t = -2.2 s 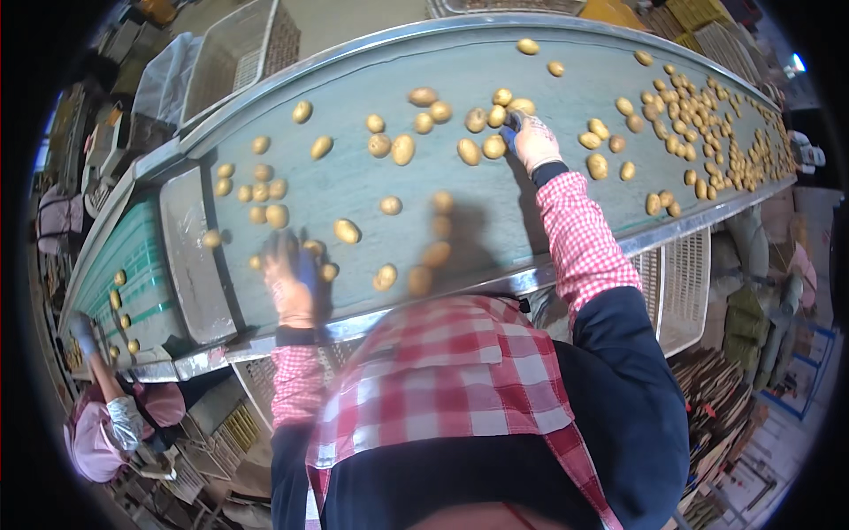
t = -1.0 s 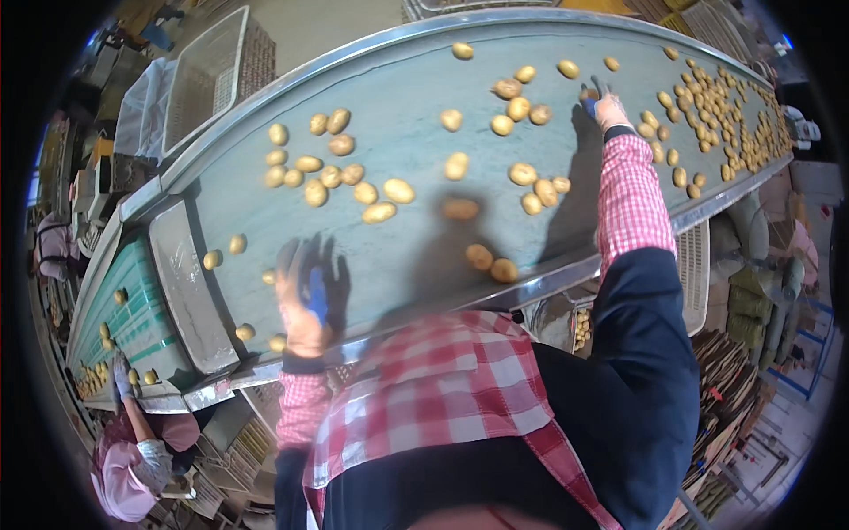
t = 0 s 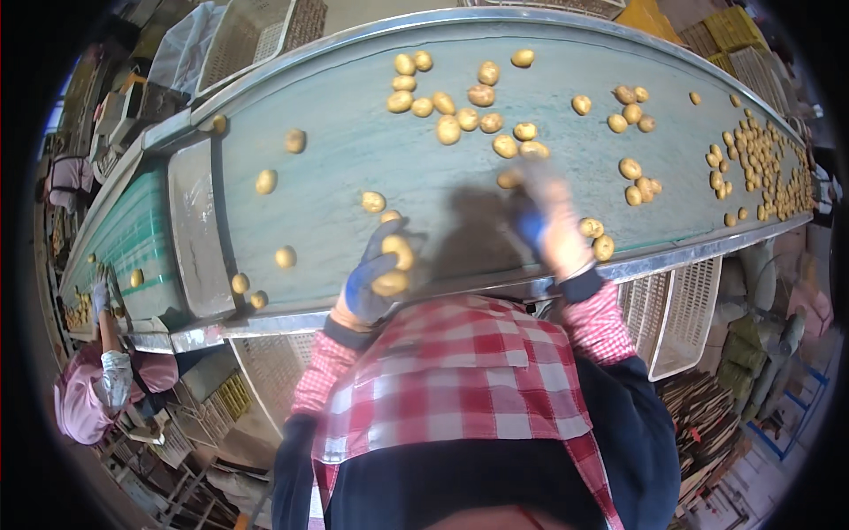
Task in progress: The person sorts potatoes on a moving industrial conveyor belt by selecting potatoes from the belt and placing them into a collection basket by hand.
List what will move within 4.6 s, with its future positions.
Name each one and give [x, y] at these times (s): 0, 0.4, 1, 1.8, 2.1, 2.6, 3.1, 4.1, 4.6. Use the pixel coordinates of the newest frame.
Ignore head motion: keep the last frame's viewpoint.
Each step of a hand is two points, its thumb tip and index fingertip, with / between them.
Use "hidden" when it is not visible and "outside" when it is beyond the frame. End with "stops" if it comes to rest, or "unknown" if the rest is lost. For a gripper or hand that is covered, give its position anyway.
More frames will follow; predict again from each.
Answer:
handful of large yellow potatoes: [393, 266] [335, 275] [335, 250] [329, 232] [321, 261] [322, 268] [346, 259] [286, 71] hidden
left hand: [385, 257]/[395, 220] [323, 266]/[341, 237] [308, 232]/[342, 217] [299, 221]/[326, 202] [315, 251]/[326, 228] [356, 258]/[340, 235] [362, 248]/[351, 228] [286, 58]/[284, 57] outside
right hand: [538, 195]/[535, 168] [495, 220]/[501, 196] [401, 186]/[402, 159] [391, 203]/[393, 169] [539, 187]/[547, 162] [471, 142]/[467, 117] [378, 218]/[367, 203] [525, 123]/[514, 117] [577, 55]/[579, 53]

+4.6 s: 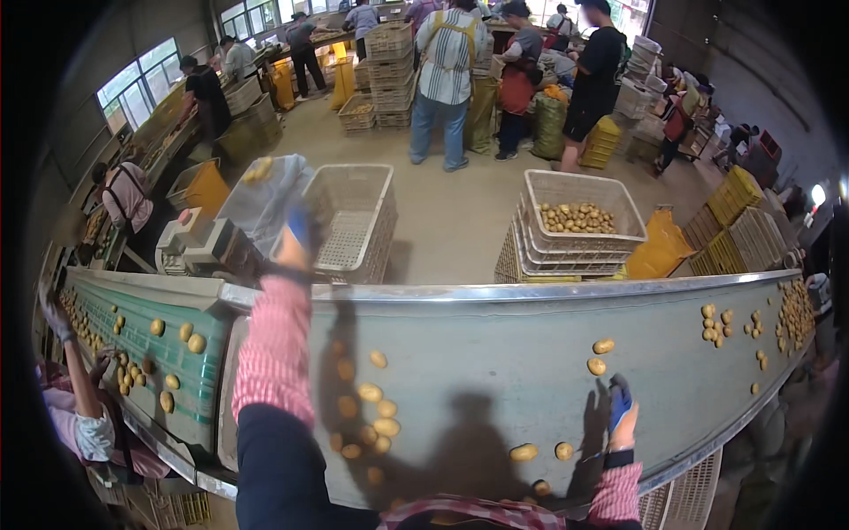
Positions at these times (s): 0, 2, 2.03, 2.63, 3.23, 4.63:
left hand: [298, 201]/[312, 198] [384, 519]/[368, 497] [390, 516]/[377, 495] [379, 515]/[361, 492] [359, 472]/[351, 447] [576, 437]/[582, 415]
right hand: [615, 390]/[616, 381] [539, 445]/[552, 430] [512, 453]/[527, 437] [598, 520]/[613, 502] [544, 500]/[554, 482] [632, 508]/[638, 502]

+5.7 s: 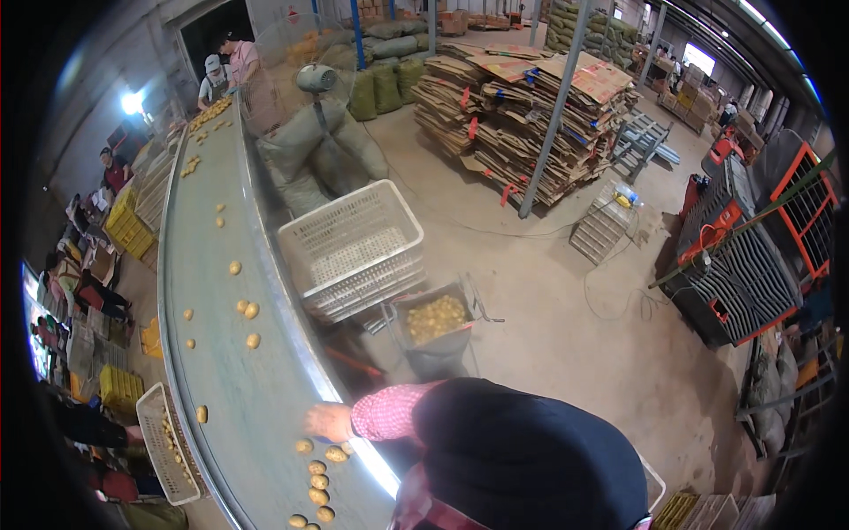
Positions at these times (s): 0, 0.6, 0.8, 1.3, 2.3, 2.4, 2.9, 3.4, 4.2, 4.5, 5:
left hand: [336, 431]/[315, 418] [339, 414]/[319, 400] [338, 409]/[319, 396] [340, 393]/[323, 380] [302, 508]/[289, 512] outside outside outside outside outside outside
right hand: [321, 437]/[308, 433] [325, 440]/[315, 437] [321, 436]/[313, 432] [326, 439]/[318, 433] [258, 380]/[245, 381] [246, 365]/[236, 362] [268, 441]/[253, 448] [308, 483]/[305, 501] [292, 489]/[289, 490] [291, 489]/[293, 492] outside

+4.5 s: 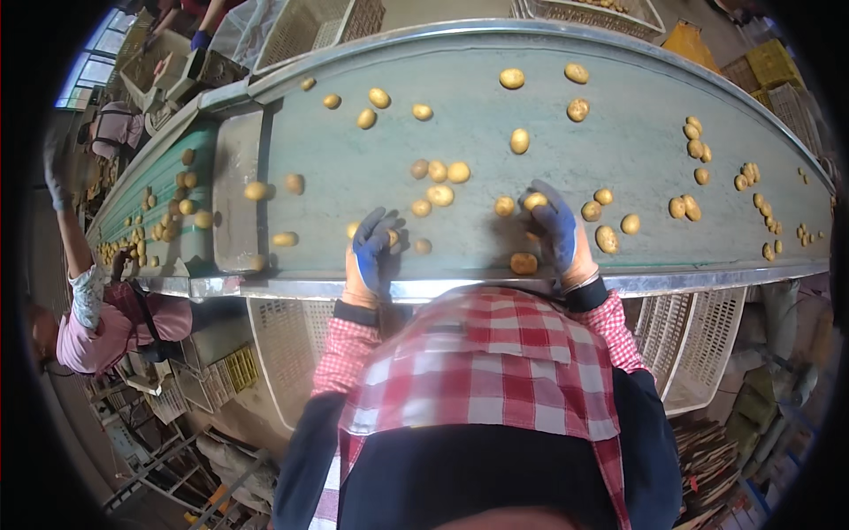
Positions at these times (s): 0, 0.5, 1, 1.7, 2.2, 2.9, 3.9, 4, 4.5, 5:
handful of small brownish potatoes: hidden hidden hidden [616, 228] [556, 231] hidden [716, 323] [698, 334] hidden hidden
left hand: [385, 232]/[386, 210] [362, 219]/[375, 204] [352, 248]/[352, 231] [477, 249]/[477, 234] [545, 257]/[551, 220] [498, 198]/[501, 181] [589, 185]/[590, 172] [621, 193]/[622, 179] [546, 228]/[554, 209] [425, 224]/[410, 188]
right hand: [542, 207]/[533, 189] [475, 165]/[465, 142] [561, 190]/[546, 174] [609, 228]/[605, 210] [557, 228]/[541, 217] [518, 68]/[531, 64] [714, 323]/[719, 313] [707, 336]/[707, 327] [674, 210]/[693, 194] [597, 117]/[600, 105]

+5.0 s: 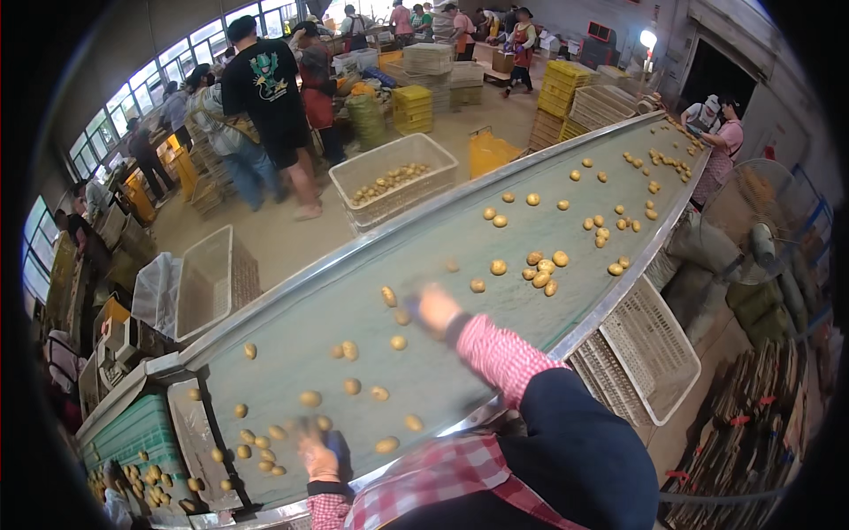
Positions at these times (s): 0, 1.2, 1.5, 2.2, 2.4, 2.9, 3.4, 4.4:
left hand: [335, 440]/[313, 420] [368, 419]/[356, 395] [303, 425]/[285, 410] [300, 397]/[285, 383] [317, 433]/[303, 416] [350, 450]/[339, 434] [361, 455]/[355, 444] [301, 385]/[299, 369]
right hand: [405, 309]/[406, 297] [403, 406]/[388, 386] [391, 287]/[394, 268] [398, 394]/[386, 383] [447, 393]/[437, 381] [442, 403]/[435, 395] [426, 393]/[411, 385] [378, 397]/[372, 386]

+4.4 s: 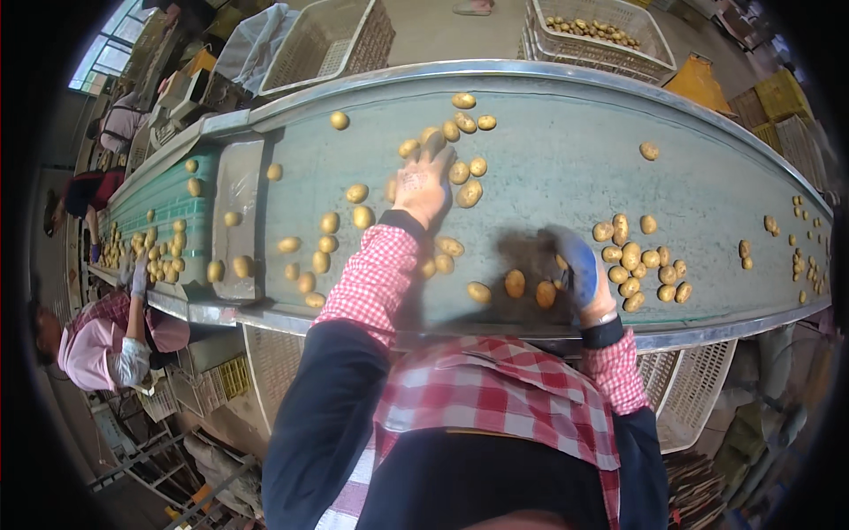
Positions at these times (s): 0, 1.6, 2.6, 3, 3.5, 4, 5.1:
handful of small potatoes: hidden hidden hidden hidden [608, 205] [657, 275] hidden
left hand: [445, 174]/[452, 152] [461, 224]/[462, 205] [551, 284]/[557, 267] [512, 262]/[531, 240] [583, 253]/[577, 227] [607, 249]/[626, 214] [374, 234]/[370, 215]
right hand: [558, 250]/[551, 230] [683, 234]/[683, 224] [603, 228]/[597, 209] [559, 201]/[550, 197] [604, 204]/[591, 191] [684, 255]/[659, 247] [723, 233]/[730, 235]

